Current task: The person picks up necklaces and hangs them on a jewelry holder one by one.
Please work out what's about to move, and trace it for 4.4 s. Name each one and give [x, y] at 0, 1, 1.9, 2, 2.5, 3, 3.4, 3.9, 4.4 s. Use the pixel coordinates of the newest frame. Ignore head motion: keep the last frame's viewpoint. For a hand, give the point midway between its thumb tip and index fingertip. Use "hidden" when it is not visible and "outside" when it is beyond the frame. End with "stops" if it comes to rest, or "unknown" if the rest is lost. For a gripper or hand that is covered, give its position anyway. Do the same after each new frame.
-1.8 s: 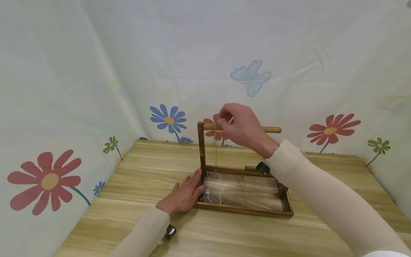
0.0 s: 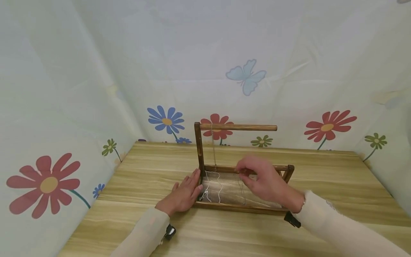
right hand: [232, 175] [241, 197] [249, 196] [250, 196] [248, 197] [245, 193] [239, 189] [235, 189] [234, 179]

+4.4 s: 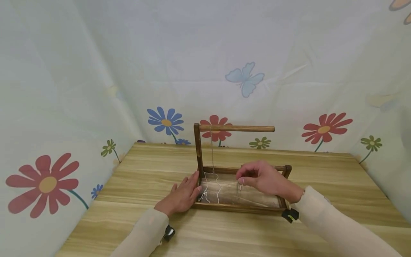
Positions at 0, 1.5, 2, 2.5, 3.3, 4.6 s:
thin gold pendant necklace: [238, 191] [238, 182] [233, 177] [231, 175] [231, 166] [243, 161]
right hand: [232, 179] [232, 163] [228, 154] [226, 150] [225, 143] [240, 134]

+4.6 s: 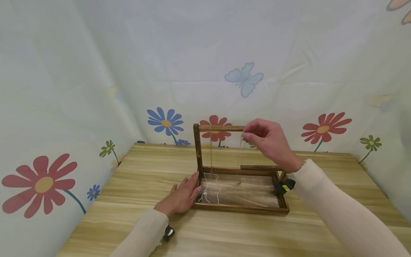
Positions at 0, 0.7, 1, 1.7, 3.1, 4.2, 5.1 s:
thin gold pendant necklace: [241, 161] [254, 157] [261, 154] [274, 150] [267, 147] [261, 148] [246, 149]
right hand: [238, 134] [251, 133] [259, 131] [273, 125] [265, 121] [259, 121] [246, 126]

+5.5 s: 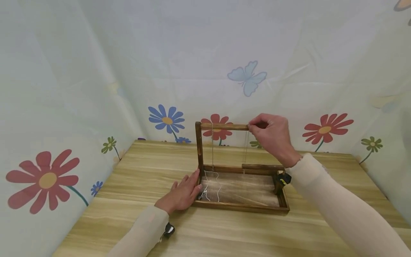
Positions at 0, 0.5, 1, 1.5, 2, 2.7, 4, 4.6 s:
thin gold pendant necklace: [245, 150] [237, 147] [232, 148] [227, 147] [222, 147] stops
right hand: [243, 125] [237, 124] [231, 124] [227, 124] [223, 125] [223, 123] [208, 190] [203, 190]

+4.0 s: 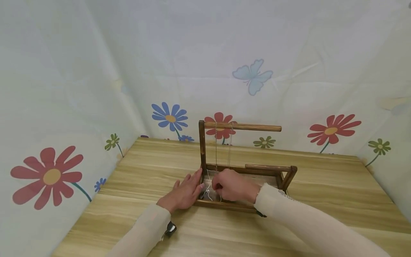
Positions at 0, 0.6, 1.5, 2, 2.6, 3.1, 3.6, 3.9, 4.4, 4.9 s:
silver chain necklace: [209, 188] [209, 188] [207, 190] [209, 190] [211, 188] [214, 185] [215, 183] [216, 181] [217, 177] [223, 168]
right hand: [211, 189] [206, 189] [207, 190] [208, 186] [209, 179] [211, 168] [212, 162] [213, 157] [215, 151] [219, 145]

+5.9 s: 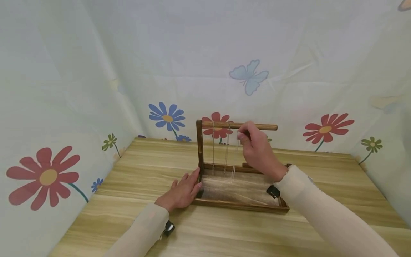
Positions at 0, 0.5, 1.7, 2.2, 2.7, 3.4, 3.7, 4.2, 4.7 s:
silver chain necklace: [235, 158] [246, 155] [274, 145] [270, 144] [268, 145] [259, 146] [253, 147] [249, 147] [246, 149]
right hand: [233, 134] [246, 130] [275, 115] [270, 115] [266, 120] [258, 120] [253, 120] [249, 121] [248, 124]

